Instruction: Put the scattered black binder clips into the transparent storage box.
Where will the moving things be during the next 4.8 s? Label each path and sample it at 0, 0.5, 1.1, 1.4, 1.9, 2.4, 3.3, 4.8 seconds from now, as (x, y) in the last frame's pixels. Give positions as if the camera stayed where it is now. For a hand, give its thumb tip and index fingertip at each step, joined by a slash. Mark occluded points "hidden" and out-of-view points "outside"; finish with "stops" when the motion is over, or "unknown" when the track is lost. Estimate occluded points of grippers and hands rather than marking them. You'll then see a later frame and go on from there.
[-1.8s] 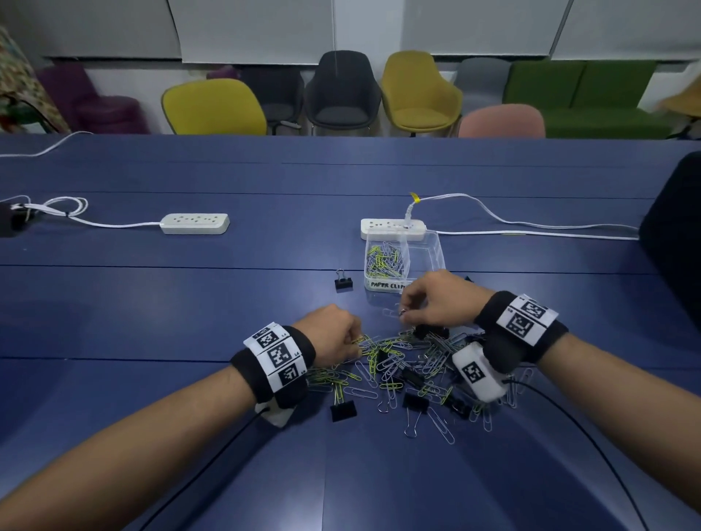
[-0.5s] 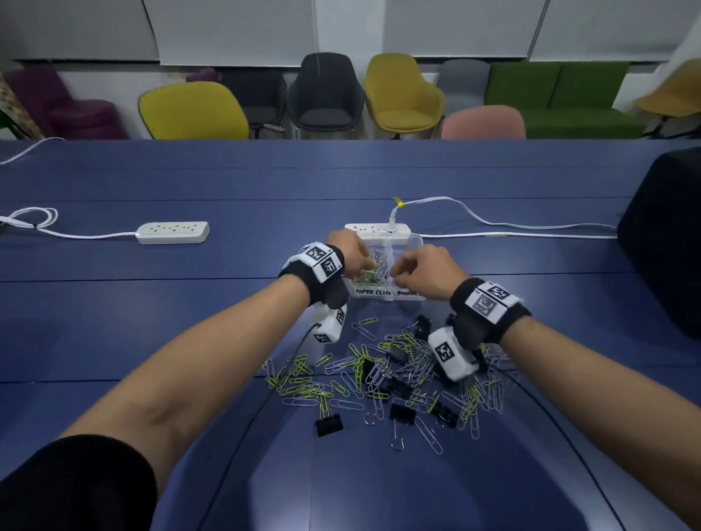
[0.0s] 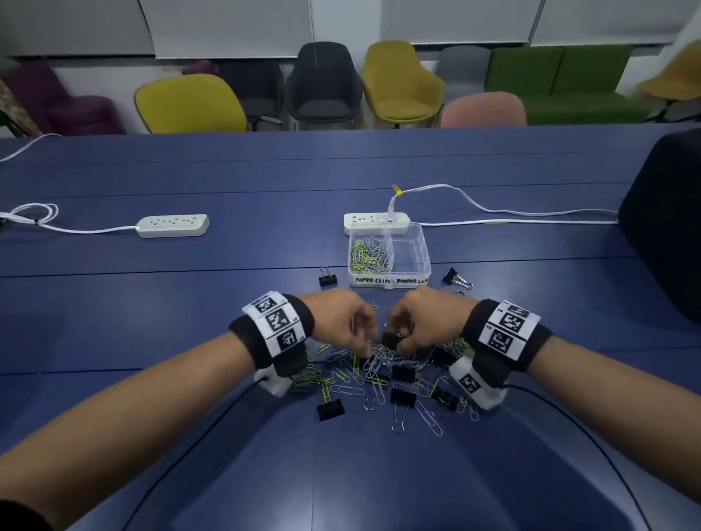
black binder clip: hidden (366, 353) (332, 284) (326, 291) (318, 295) stops
black binder clip: (390, 340) (448, 275) hidden hidden hidden hidden hidden hidden
black binder clip: hidden (423, 310) (422, 308) (437, 304) hidden hidden hidden hidden
left hand: (372, 354)/(374, 339) (371, 371)/(371, 344) (334, 297)/(329, 281) (326, 303)/(320, 281) (355, 325)/(374, 329) (348, 356)/(357, 323) (351, 319)/(349, 317) (305, 387)/(298, 350)
right hand: (397, 352)/(395, 336) (451, 283)/(462, 285) (417, 325)/(413, 310) (434, 323)/(424, 312) (409, 335)/(391, 326) (408, 326)/(402, 330) (417, 299)/(407, 299) (337, 350)/(334, 331)

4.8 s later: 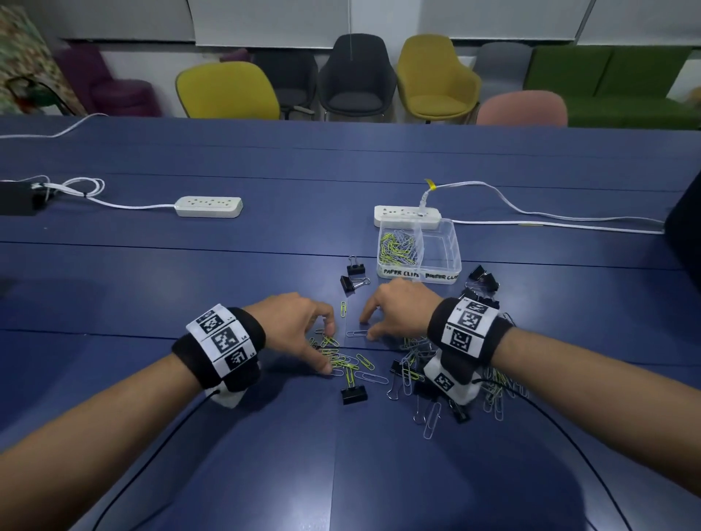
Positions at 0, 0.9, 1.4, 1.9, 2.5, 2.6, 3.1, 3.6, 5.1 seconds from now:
left hand: (332, 369)/(327, 334) (339, 334)/(332, 332) (372, 241)/(359, 249) (405, 227)/(399, 231) (399, 218)/(399, 226) (409, 226)/(404, 233) (409, 332)/(413, 316) (431, 337)/(408, 321) (403, 369)/(412, 358)
right hand: (364, 337)/(361, 319) (371, 324)/(373, 322) (416, 248)/(413, 253) (431, 180)/(426, 205) (450, 171)/(427, 207) (437, 209)/(436, 230) (438, 340)/(427, 320) (441, 328)/(440, 317) (454, 290)/(461, 296)

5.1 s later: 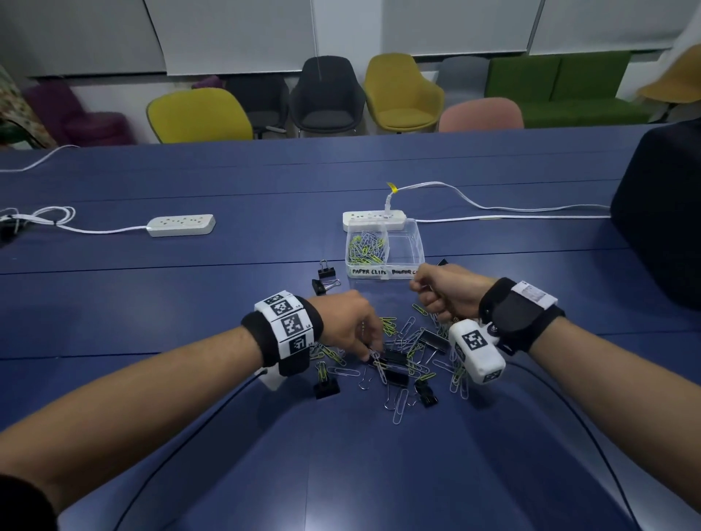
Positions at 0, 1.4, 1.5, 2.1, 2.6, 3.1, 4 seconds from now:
left hand: (371, 360)/(380, 349) (350, 329)/(348, 325) (349, 327)/(346, 321) (348, 255)/(342, 259) (366, 239)/(360, 242) (313, 298)/(313, 291) (275, 353)/(285, 330)
right hand: (415, 282)/(421, 287) (393, 317)/(396, 317) (394, 316)/(400, 315) (395, 279)/(407, 289) (391, 234)/(396, 232) (373, 225)/(370, 223) (349, 325)/(322, 317)

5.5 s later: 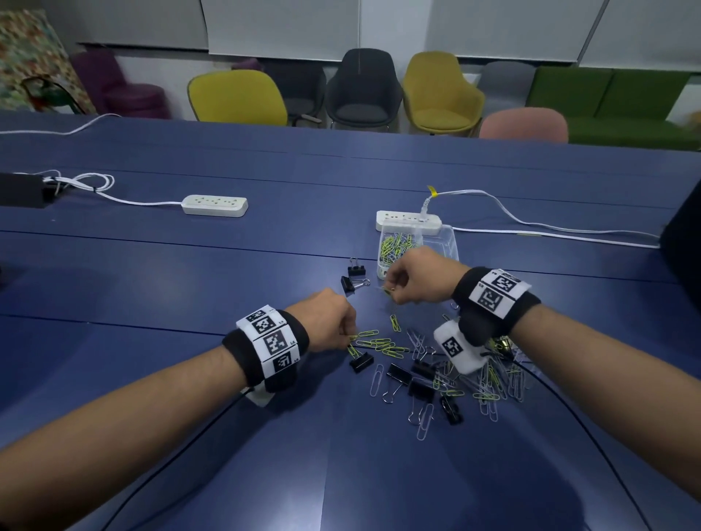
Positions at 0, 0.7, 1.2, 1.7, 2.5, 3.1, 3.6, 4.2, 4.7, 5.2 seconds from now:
left hand: (347, 337)/(350, 336) (387, 243)/(385, 241) (401, 237)/(397, 248) (343, 338)/(352, 332) (343, 362)/(342, 350) (347, 348)/(342, 343) (294, 311)/(302, 313) (301, 336)/(304, 332) (309, 328)/(306, 326) (334, 286)/(340, 298)
right hand: (399, 296)/(394, 296) (405, 246)/(412, 251) (426, 269)/(423, 267) (393, 331)/(384, 317) (386, 343)/(374, 329) (388, 340)/(379, 331) (412, 312)/(383, 309) (396, 355)/(377, 325) (393, 335)/(387, 338) (398, 296)/(388, 292)

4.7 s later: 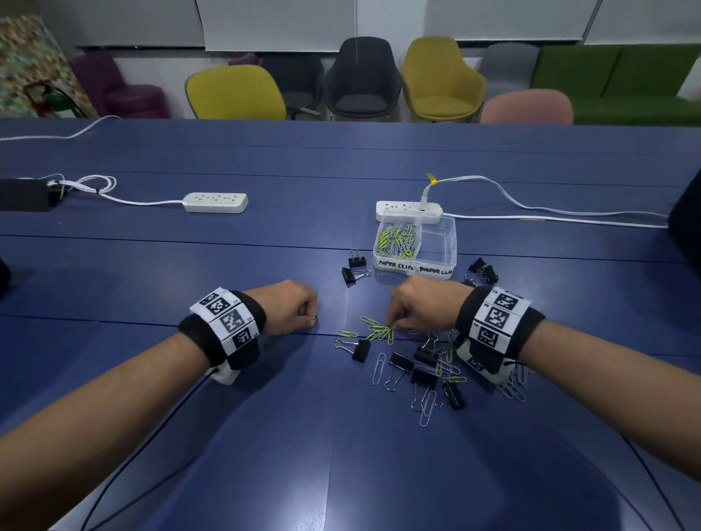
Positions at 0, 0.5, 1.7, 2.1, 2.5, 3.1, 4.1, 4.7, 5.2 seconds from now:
bunch of yellow paper clips: hidden (400, 296) hidden (384, 295) (420, 262) hidden hidden hidden hidden
left hand: (312, 319)/(309, 317) (335, 277)/(342, 288) (361, 331)/(358, 325) (351, 339)/(346, 329) (356, 313)/(343, 321) (344, 293)/(352, 299) (370, 340)/(363, 337) (398, 242)/(384, 242) (393, 224)/(390, 233)
right hand: (396, 324)/(390, 327) (399, 284)/(389, 281) (382, 323)/(380, 320) (385, 297)/(392, 299) (413, 257)/(422, 268) (393, 314)/(392, 306) (390, 293)/(405, 299) (403, 243)/(419, 245) (409, 201)/(410, 205)

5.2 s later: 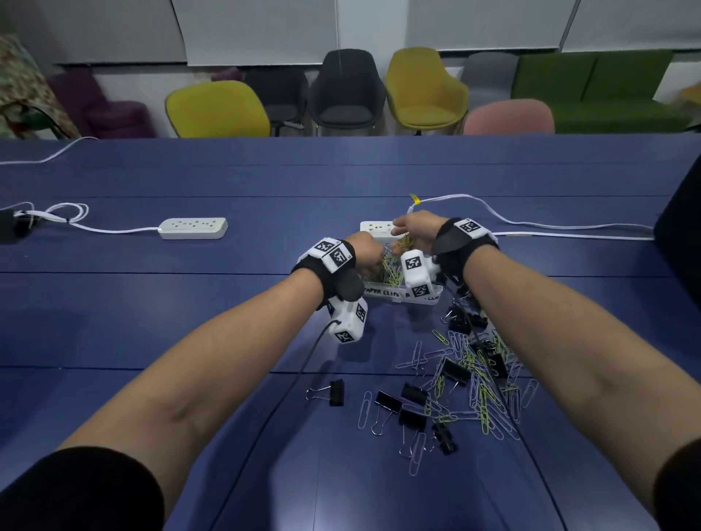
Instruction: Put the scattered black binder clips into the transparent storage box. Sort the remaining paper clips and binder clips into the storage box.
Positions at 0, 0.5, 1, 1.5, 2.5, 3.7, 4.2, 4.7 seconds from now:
black binder clip: (456, 372) (456, 372) (456, 372) (447, 354) (375, 314) (375, 314) (375, 314) hidden
black binder clip: hidden hidden hidden hidden (506, 367) (515, 356) (537, 349) (560, 341)
black binder clip: hidden hidden hidden hidden hidden (412, 395) (364, 346) hidden
left hand: (375, 250)/(374, 258) (375, 265)/(389, 254) (449, 378)/(453, 353) (441, 361)/(435, 344) (479, 458)/(453, 402) (414, 409)/(420, 386) (363, 363)/(359, 340) (462, 356)/(478, 344)
right hand: (392, 225)/(393, 229) (412, 232)/(404, 225) (477, 353)/(474, 342) (480, 351)/(480, 342) (507, 387)/(498, 359) (506, 372)/(503, 356) (525, 387)/(510, 365) (518, 387)/(483, 343)

